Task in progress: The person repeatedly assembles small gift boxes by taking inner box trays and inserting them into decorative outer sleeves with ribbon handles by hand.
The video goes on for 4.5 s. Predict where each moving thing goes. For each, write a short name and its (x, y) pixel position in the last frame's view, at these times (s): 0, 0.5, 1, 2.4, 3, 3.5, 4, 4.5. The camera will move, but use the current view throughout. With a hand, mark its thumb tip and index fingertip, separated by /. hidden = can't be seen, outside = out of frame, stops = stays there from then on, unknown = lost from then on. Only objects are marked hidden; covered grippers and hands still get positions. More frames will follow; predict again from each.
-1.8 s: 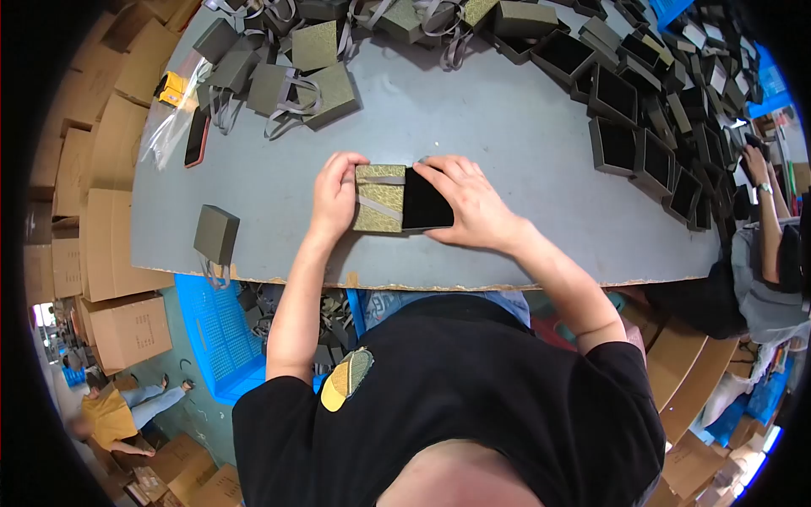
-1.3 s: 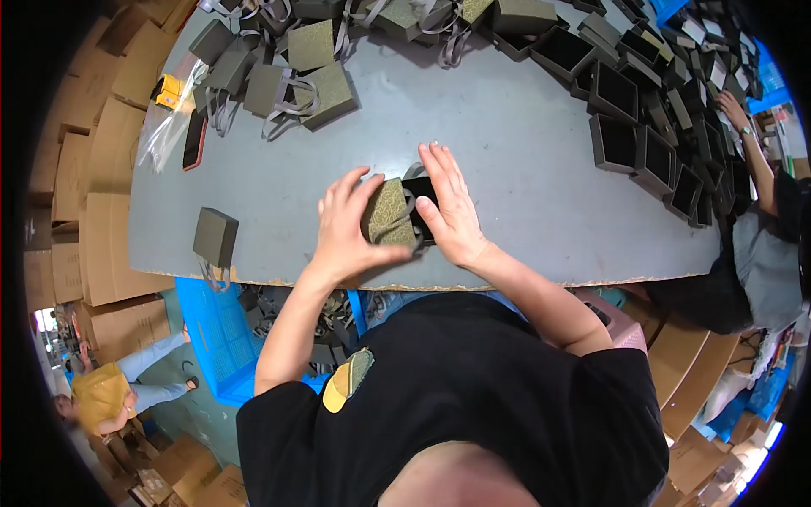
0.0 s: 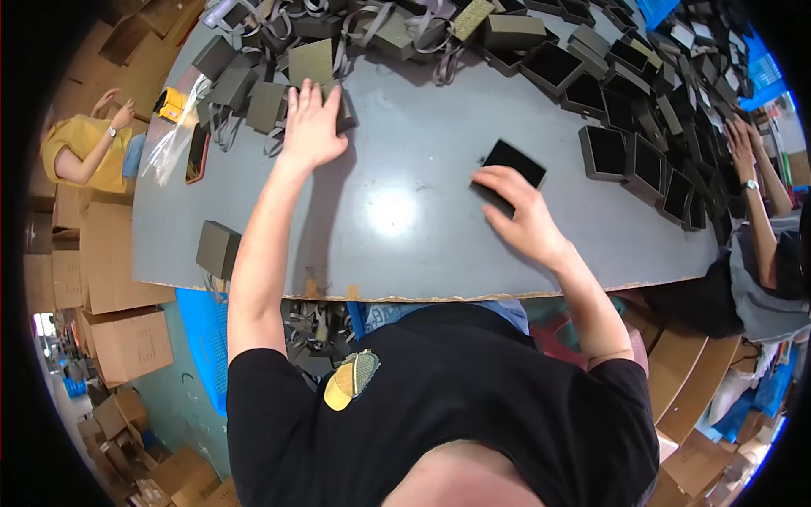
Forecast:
olive box sleeve with ribbon handles: (332, 110) (359, 171) (346, 182) (336, 185) (338, 198) (340, 197) (345, 202) (351, 216)
black-lined box tray: (509, 175) (486, 224) (482, 220) (477, 218) (392, 204) (377, 214) (371, 223) (373, 231)
left hand: (336, 133)/(336, 85) (370, 220)/(367, 181) (350, 214)/(372, 180) (329, 159)/(330, 147) (309, 171)/(311, 164) (308, 173)/(313, 163) (313, 175)/(317, 167) (320, 188)/(321, 181)
right hand: (493, 206)/(478, 179) (479, 224)/(462, 187) (505, 253)/(480, 205) (488, 249)/(479, 191) (403, 237)/(415, 172) (401, 241)/(391, 180) (387, 245)/(382, 185) (374, 247)/(375, 184)

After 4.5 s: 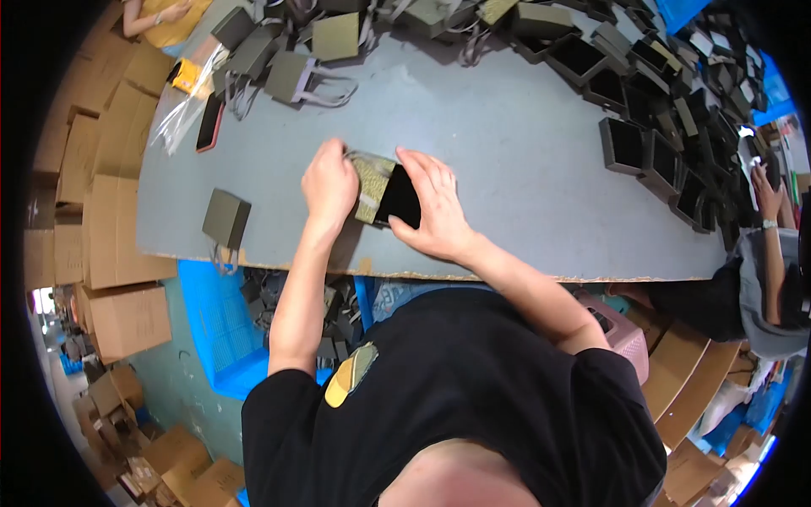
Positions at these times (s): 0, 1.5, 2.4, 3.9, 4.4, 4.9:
olive box sleeve with ribbon handles: (290, 77) (297, 92) (376, 165) hidden hidden hidden
black-lined box tray: (621, 144) (506, 174) (460, 159) hidden hidden hidden
olive box sleeve with ribbon handles: (336, 37) (336, 37) (336, 37) (336, 37) (351, 83) (356, 131)
black-lined box tray: (660, 165) (660, 165) (660, 165) (663, 153) (536, 176) (505, 192)
left hand: (340, 157)/(340, 151) (298, 100)/(324, 70) (347, 140)/(352, 125) (348, 84)/(317, 47) (365, 98)/(347, 52) (358, 129)/(354, 111)
right hand: (394, 218)/(400, 153) (527, 183)/(477, 154) (459, 199)/(486, 120) (643, 163)/(670, 146) (520, 219)/(545, 162) (517, 228)/(517, 178)

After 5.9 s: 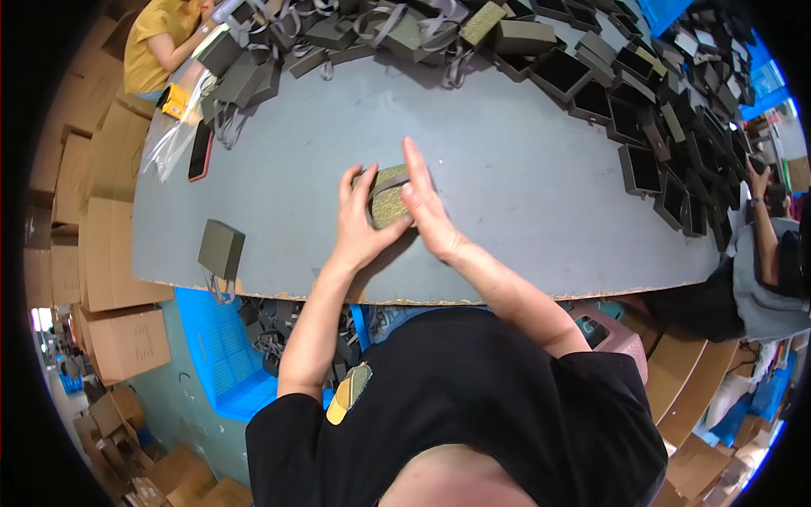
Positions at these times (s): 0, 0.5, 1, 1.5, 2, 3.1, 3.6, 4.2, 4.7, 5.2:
olive box sleeve with ribbon handles: (404, 37) (404, 37) (424, 35) (365, 196) (351, 196) (364, 218) (390, 231) hidden hidden hidden
black-lined box tray: (560, 74) (558, 73) (515, 180) (499, 232) (482, 236) (406, 230) hidden hidden hidden hidden
olive box sleeve with ribbon handles: hidden hidden hidden (376, 86) (376, 86) (376, 86) (376, 86) (376, 86) (377, 116) (388, 177)
black-lined box tray: hidden hidden (586, 99) (586, 99) (586, 99) (586, 99) (586, 99) (533, 96) (490, 221) (477, 171)
left hand: (406, 216)/(373, 168) (319, 266)/(323, 194) (429, 64)/(417, 17) (336, 222)/(361, 164) (387, 217)/(381, 196) (326, 211)/(331, 181) (411, 252)/(379, 203) (324, 196)/(344, 120) (386, 135)/(388, 103) (348, 173)/(359, 150)
right hand: (393, 193)/(404, 143) (554, 92)/(559, 72) (537, 211)/(527, 202) (530, 256)/(497, 199) (494, 266)/(482, 205) (421, 256)/(408, 192) (389, 245)/(399, 184) (512, 124)/(531, 110) (497, 256)/(512, 236) (479, 207)/(501, 142)

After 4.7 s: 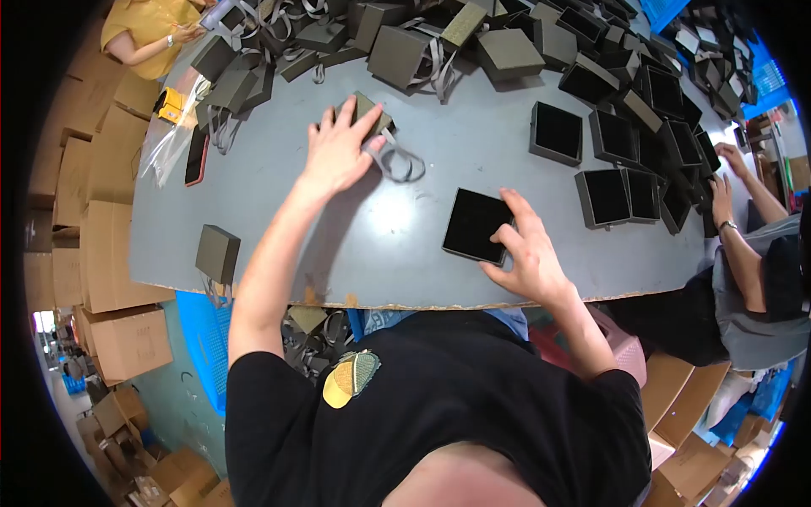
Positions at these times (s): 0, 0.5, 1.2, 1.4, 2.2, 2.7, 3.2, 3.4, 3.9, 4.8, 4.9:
olive box sleeve with ribbon handles: (365, 122) (376, 183) (384, 195) (394, 205) hidden hidden hidden hidden hidden hidden hidden
black-lined box tray: (478, 227) (462, 178) (421, 207) hidden hidden hidden hidden hidden hidden hidden hidden
olive box sleeve with ribbon handles: (232, 89) (232, 89) (232, 89) (232, 89) (232, 89) (241, 106) (350, 163) (356, 162) (378, 194) (415, 222) (411, 239)
black-lined box tray: (555, 133) (555, 133) (555, 133) (555, 133) (532, 126) (480, 217) (511, 222) (495, 236) (448, 219) hidden hidden
left hand: (375, 139)/(377, 106) (338, 179)/(349, 155) (351, 188)/(363, 159) (416, 232)/(399, 179) (233, 156)/(210, 135) (273, 119)/(274, 119) (340, 167)/(338, 162) (349, 146)/(351, 122) (346, 170)/(355, 159) (421, 223)/(411, 190) (409, 252)/(401, 209)
right hand: (487, 261)/(502, 241) (468, 213)/(490, 146) (424, 232)/(427, 166) (395, 208)/(415, 152) (517, 138)/(544, 99) (484, 260)/(484, 211) (511, 248)/(527, 196) (502, 256)/(509, 204) (459, 233)/(476, 161) (410, 219)/(428, 162) (400, 237)/(400, 184)

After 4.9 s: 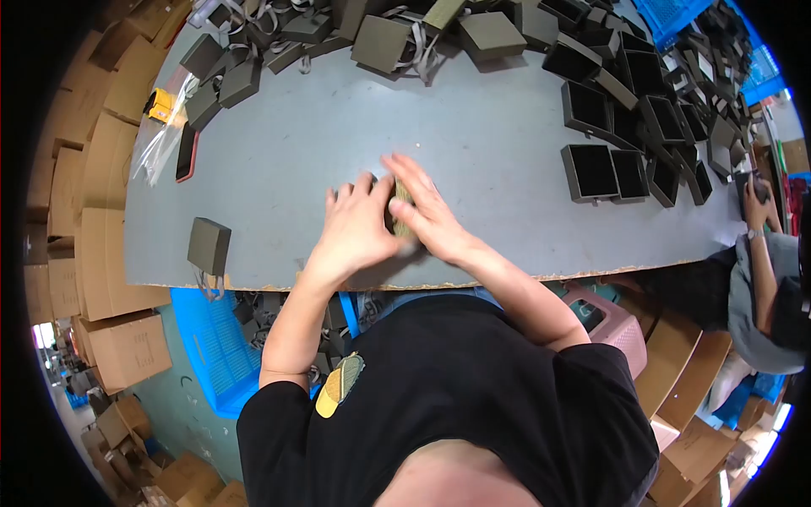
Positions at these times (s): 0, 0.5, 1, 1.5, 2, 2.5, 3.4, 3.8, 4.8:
black-lined box tray: (589, 172) (545, 165) (495, 151) (482, 151) (483, 172) (480, 188) (497, 187) (505, 187) (505, 187)
olive box sleeve with ribbon handles: (239, 82) (239, 82) (247, 82) (309, 107) (323, 105) stops
olive box sleeve with pale interior: (203, 104) (203, 104) (202, 101) (336, 162) (350, 210) (339, 210) (145, 229) (430, 183) outside
dark olive gift box with ribbon handles: (209, 246) (209, 246) (209, 246) (209, 246) (209, 246) (209, 246) (209, 246) (209, 246) (228, 321)
left hand: (398, 230)/(388, 187) (251, 235)/(262, 186) (238, 69)/(220, 73) (335, 151)/(328, 112) (349, 241)/(352, 173) (342, 260)/(332, 166) (173, 225)/(145, 216) (430, 227)/(420, 146) (237, 332)/(200, 303)
right hand: (387, 213)/(386, 162) (519, 204)/(526, 160) (478, 196)/(470, 153) (476, 199)/(458, 161) (485, 204)/(486, 150) (484, 222)/(486, 170) (500, 200)/(499, 173) (424, 211)/(436, 158) (643, 14)/(646, 17)

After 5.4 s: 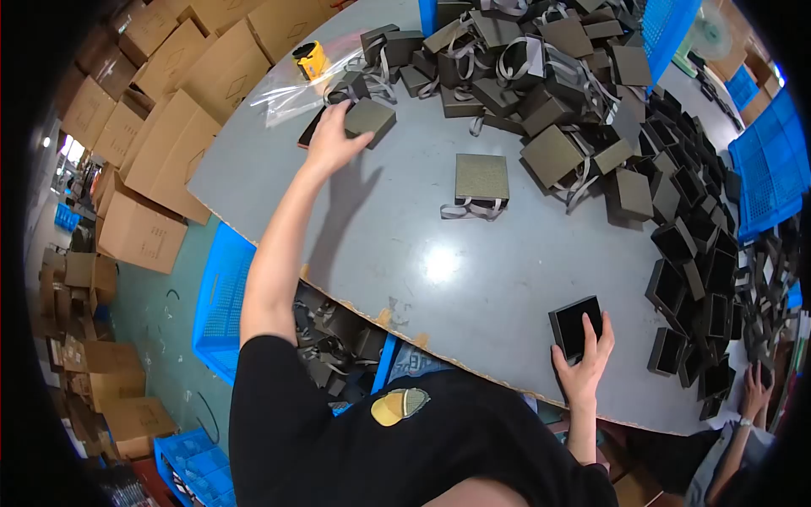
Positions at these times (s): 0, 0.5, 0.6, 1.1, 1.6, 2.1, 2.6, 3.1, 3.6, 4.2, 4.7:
black-lined box tray: (577, 327) (577, 325) (576, 325) (577, 325) (576, 325) (573, 323) (534, 286) (540, 304) hidden hidden hidden
olive box sleeve with ribbon handles: (482, 179) (482, 179) (483, 182) (490, 170) (491, 172) (490, 211) (489, 255) (504, 281) (372, 308) hidden hidden
olive box sleeve with ribbon handles: (370, 122) (386, 145) (386, 145) (386, 145) (386, 145) (386, 145) (386, 145) (386, 145) (386, 145) (401, 146) (447, 240)
olive box sleeve with ribbon handles: (630, 196) (630, 196) (630, 196) (630, 196) (630, 196) (630, 196) (630, 196) (630, 196) (630, 196) (615, 290) (581, 311)
left hand: (368, 134)/(349, 101) (414, 181)/(459, 156) (442, 197)/(494, 187) (466, 201)/(483, 201) (489, 203)/(494, 197) (485, 183)/(487, 176) (478, 231)/(492, 221) (506, 275)/(506, 249) (346, 346)/(376, 279) (404, 168)/(396, 131) (440, 263)/(453, 223)
right hand: (560, 350)/(588, 315) (561, 348)/(588, 315) (559, 348)/(588, 316) (558, 347)/(589, 316) (559, 347)/(590, 317) (560, 349)/(596, 308) (534, 319)/(552, 267) (580, 292)/(581, 256) (570, 248)/(590, 217) (625, 292)/(636, 275) (594, 314)/(613, 305)

